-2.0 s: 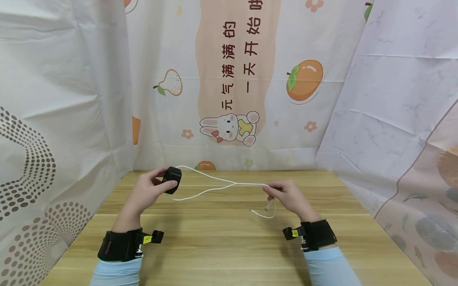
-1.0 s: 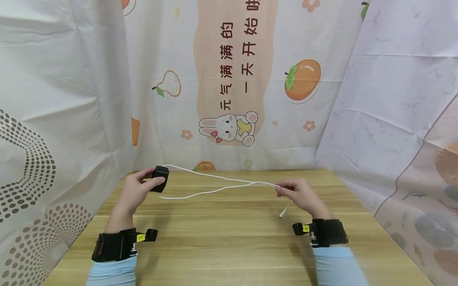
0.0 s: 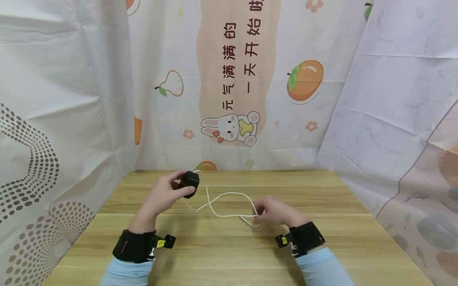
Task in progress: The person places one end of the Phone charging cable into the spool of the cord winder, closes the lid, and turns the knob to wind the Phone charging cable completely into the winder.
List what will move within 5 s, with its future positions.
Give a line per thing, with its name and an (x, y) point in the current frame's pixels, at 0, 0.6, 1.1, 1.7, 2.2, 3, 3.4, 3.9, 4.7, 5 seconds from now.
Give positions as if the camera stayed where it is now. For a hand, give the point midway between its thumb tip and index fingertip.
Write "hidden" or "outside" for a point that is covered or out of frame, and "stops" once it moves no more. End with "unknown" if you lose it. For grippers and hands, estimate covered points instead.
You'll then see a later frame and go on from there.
black cord winder: (189, 184) (204, 190) (213, 188) (219, 193) (216, 193) (212, 192) (213, 187) (204, 177) (199, 173) (197, 173)
white phone charging cable: (213, 207) (227, 214) (229, 220) (231, 221) (231, 228) (227, 218) (225, 222) (218, 212) (216, 210) (217, 205)
left hand: (194, 181) (212, 189) (221, 188) (228, 193) (225, 193) (221, 192) (221, 186) (209, 175) (202, 172) (200, 171)
right hand: (260, 223) (255, 206) (245, 179) (238, 189) (240, 188) (245, 184) (249, 177) (239, 188) (221, 213) (224, 212)

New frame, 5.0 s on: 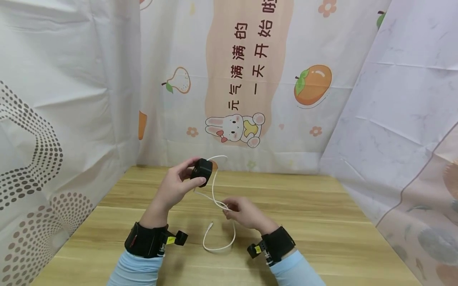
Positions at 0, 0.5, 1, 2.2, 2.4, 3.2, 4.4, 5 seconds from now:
black cord winder: (202, 172) (196, 171) (186, 169) (158, 167) (157, 168) (154, 169) (187, 178) (201, 183)
white phone charging cable: (220, 205) (226, 190) (229, 190) (227, 181) (227, 181) (226, 182) (222, 214) (221, 218)
left hand: (205, 169) (200, 169) (188, 166) (159, 162) (158, 163) (154, 164) (191, 176) (208, 183)
right hand: (226, 212) (244, 196) (257, 195) (287, 192) (288, 193) (295, 194) (268, 220) (262, 202)

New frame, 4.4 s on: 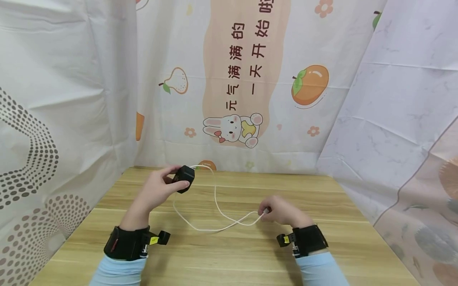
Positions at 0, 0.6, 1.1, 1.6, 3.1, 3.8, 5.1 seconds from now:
black cord winder: (184, 179) (198, 184) (212, 194) (216, 197) (211, 190) (219, 195) (225, 198)
white phone charging cable: (220, 214) (219, 219) (222, 219) (226, 221) (226, 221) (227, 224) (228, 225)
left hand: (188, 176) (205, 184) (221, 194) (224, 198) (220, 190) (225, 197) (222, 192)
right hand: (266, 220) (260, 202) (241, 195) (243, 197) (251, 186) (239, 195) (238, 198)

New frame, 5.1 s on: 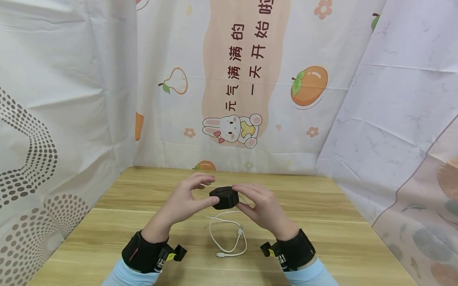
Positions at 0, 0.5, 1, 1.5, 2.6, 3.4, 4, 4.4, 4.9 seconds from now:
black cord winder: (224, 198) (224, 196) (223, 199) (221, 204) (213, 200) (212, 195) (215, 194) (216, 197) (218, 199)
left hand: (221, 192) (224, 197) (226, 203) (226, 208) (218, 199) (214, 189) (216, 187) (216, 190) (219, 191)
right hand: (237, 198) (238, 197) (236, 199) (233, 204) (245, 192) (250, 182) (235, 190) (233, 195) (228, 199)

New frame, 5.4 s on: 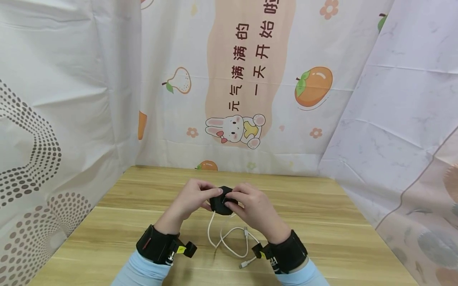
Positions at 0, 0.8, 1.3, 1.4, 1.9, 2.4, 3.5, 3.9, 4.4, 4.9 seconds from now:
black cord winder: (223, 201) (225, 198) (226, 195) (227, 195) (229, 194) (227, 192) (219, 193) (223, 199) (224, 204) (225, 203)
white phone charging cable: (228, 234) (235, 227) (239, 224) (239, 224) (237, 227) (235, 227) (231, 221) (232, 226) (234, 229) (234, 230)
right hand: (230, 203) (233, 201) (235, 199) (235, 199) (240, 201) (236, 200) (252, 189) (239, 197) (232, 205) (232, 206)

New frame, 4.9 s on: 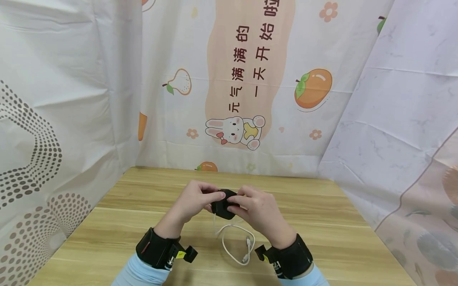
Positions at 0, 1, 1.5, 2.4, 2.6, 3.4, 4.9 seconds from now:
black cord winder: (225, 204) (230, 196) (228, 195) (222, 192) (223, 193) stops
white phone charging cable: (234, 231) (240, 232) (238, 226) (229, 220) (228, 220) (231, 224) (241, 224)
left hand: (228, 196) (232, 193) (231, 192) (223, 188) (223, 189) (227, 191) (228, 191)
right hand: (232, 207) (239, 202) (237, 201) (250, 191) (249, 192) (232, 201) (236, 197)

